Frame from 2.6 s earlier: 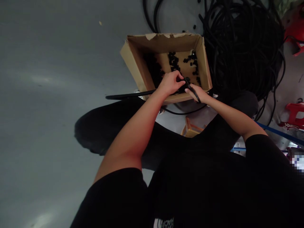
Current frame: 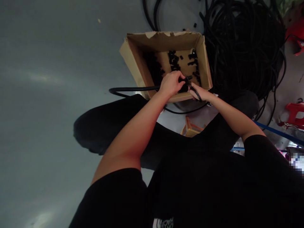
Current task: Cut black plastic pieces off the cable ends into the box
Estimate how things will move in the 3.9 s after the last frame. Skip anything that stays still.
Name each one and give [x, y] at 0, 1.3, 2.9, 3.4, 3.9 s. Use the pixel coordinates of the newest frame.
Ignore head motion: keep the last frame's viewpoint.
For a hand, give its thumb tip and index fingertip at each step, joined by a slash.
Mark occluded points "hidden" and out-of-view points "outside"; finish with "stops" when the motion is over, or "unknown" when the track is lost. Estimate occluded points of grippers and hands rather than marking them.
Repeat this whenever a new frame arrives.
black-handled scissors: [193, 89] [190, 92] [199, 85] [197, 83] [198, 80]
long black cable: [140, 89] [171, 112] [154, 85] [150, 84] hidden
left hand: [184, 84]/[185, 81] [190, 87]/[183, 87] [194, 226]/[176, 189] unknown
right hand: [185, 91]/[188, 90] [183, 97]/[188, 94] [187, 83]/[192, 82] [190, 84]/[192, 82] [189, 82]/[192, 79]

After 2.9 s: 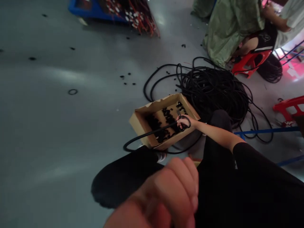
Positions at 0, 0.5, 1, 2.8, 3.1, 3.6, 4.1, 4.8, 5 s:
black-handled scissors: [182, 120] [181, 119] [181, 117] hidden [179, 123] [180, 124] stops
long black cable: [150, 133] [147, 133] hidden [140, 142] [134, 148] [136, 146] [134, 148] [131, 150] [133, 151]

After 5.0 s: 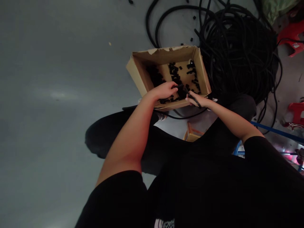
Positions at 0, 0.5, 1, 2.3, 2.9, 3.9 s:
long black cable: [133, 107] [138, 105] [138, 105] [133, 107] [140, 104] [134, 106]
left hand: [177, 90]/[176, 91] [183, 91]/[179, 88] [183, 92]/[179, 88] [177, 86]/[177, 84] [184, 91]/[180, 89] [183, 90]/[178, 90]

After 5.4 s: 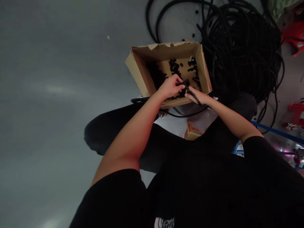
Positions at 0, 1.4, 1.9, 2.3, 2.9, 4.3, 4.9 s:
long black cable: [142, 99] [139, 98] [134, 104] [134, 102] [142, 97] [143, 95] [138, 100]
left hand: [184, 89]/[181, 84] [185, 89]/[181, 89] [184, 85]/[181, 90] [185, 85]/[180, 88] [186, 87]/[182, 76] [183, 87]/[180, 84] [183, 90]/[181, 88]

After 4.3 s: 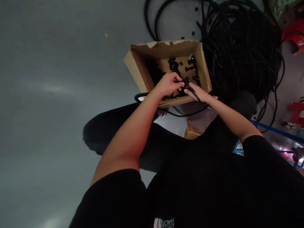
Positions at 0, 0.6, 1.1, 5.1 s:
black-handled scissors: [190, 89] [190, 92] [190, 91] [206, 118]
long black cable: [142, 94] [137, 99] [135, 101] hidden
right hand: [180, 90]/[186, 90] [184, 95]/[187, 93] [179, 94]/[188, 93] [199, 127]/[201, 117]

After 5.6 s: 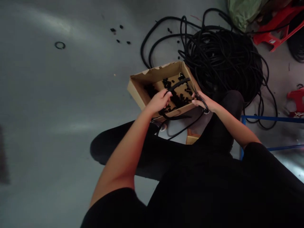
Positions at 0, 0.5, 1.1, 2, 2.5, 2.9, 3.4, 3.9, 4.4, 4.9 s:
black-handled scissors: [198, 96] [184, 91] [182, 94] [182, 99] stops
long black cable: [175, 86] [171, 90] [166, 94] [160, 123] [157, 125] [159, 125] [161, 123] [158, 124] [166, 116] [166, 118]
right hand: [189, 104]/[193, 98] [174, 96]/[181, 92] [172, 97]/[181, 97] [174, 103]/[180, 102] [176, 105]/[181, 103] [176, 105]/[180, 104] [175, 103]/[180, 103] [175, 103]/[182, 101] [178, 104]/[180, 101] [175, 103]/[177, 102]

